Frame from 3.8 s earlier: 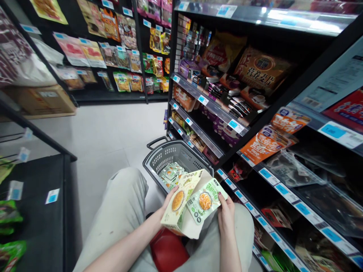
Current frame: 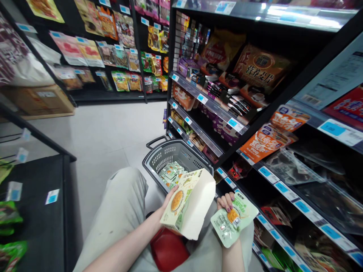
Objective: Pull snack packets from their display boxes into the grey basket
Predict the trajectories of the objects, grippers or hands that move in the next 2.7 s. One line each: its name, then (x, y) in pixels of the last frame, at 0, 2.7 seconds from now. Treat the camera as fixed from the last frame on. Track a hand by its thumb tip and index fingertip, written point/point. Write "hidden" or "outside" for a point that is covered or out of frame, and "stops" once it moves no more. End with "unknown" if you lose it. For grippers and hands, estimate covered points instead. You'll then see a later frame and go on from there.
pale green display box: (188, 203) (190, 212)
left hand: (178, 186)/(192, 192) (188, 192)/(196, 197)
right hand: (239, 197)/(234, 202) (186, 202)/(182, 195)

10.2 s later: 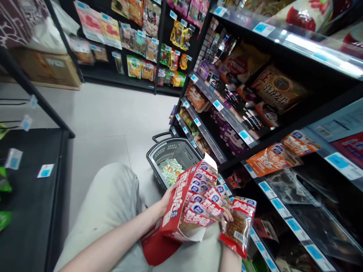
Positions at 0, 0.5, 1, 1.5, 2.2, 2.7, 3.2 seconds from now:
red display box of snack packets: (191, 201) (187, 188) (187, 190) stops
red snack packet: (238, 225) (233, 220) (231, 219) (227, 213) (255, 216) (266, 207) (248, 219)
left hand: (180, 186)/(189, 192) (175, 176)/(190, 181) (176, 178)/(189, 182) stops
right hand: (237, 210)/(237, 209) (236, 212)/(237, 211) (229, 223)/(248, 218) (228, 233)/(229, 235) (281, 217)/(277, 213) (301, 217)/(295, 213) (273, 214)/(266, 209)

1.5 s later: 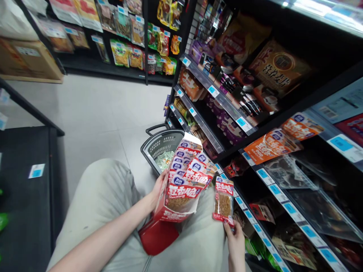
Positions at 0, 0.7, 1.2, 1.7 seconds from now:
red snack packet: (224, 201) (252, 203) (264, 194) (244, 207)
right hand: (225, 220)/(227, 222) (279, 203)/(274, 199) (300, 204)/(294, 199) (271, 201)/(264, 196)

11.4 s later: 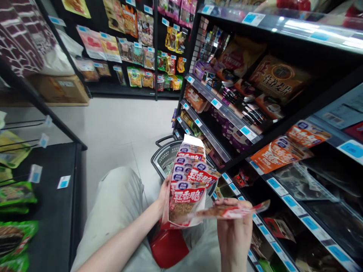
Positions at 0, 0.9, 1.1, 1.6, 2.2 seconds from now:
red snack packet: (233, 211) (234, 212) (236, 211) (239, 214) (262, 240)
right hand: (238, 210)/(236, 208) (249, 203)/(246, 206) (255, 206)/(251, 209) (257, 211)/(255, 214) (255, 222)/(248, 216)

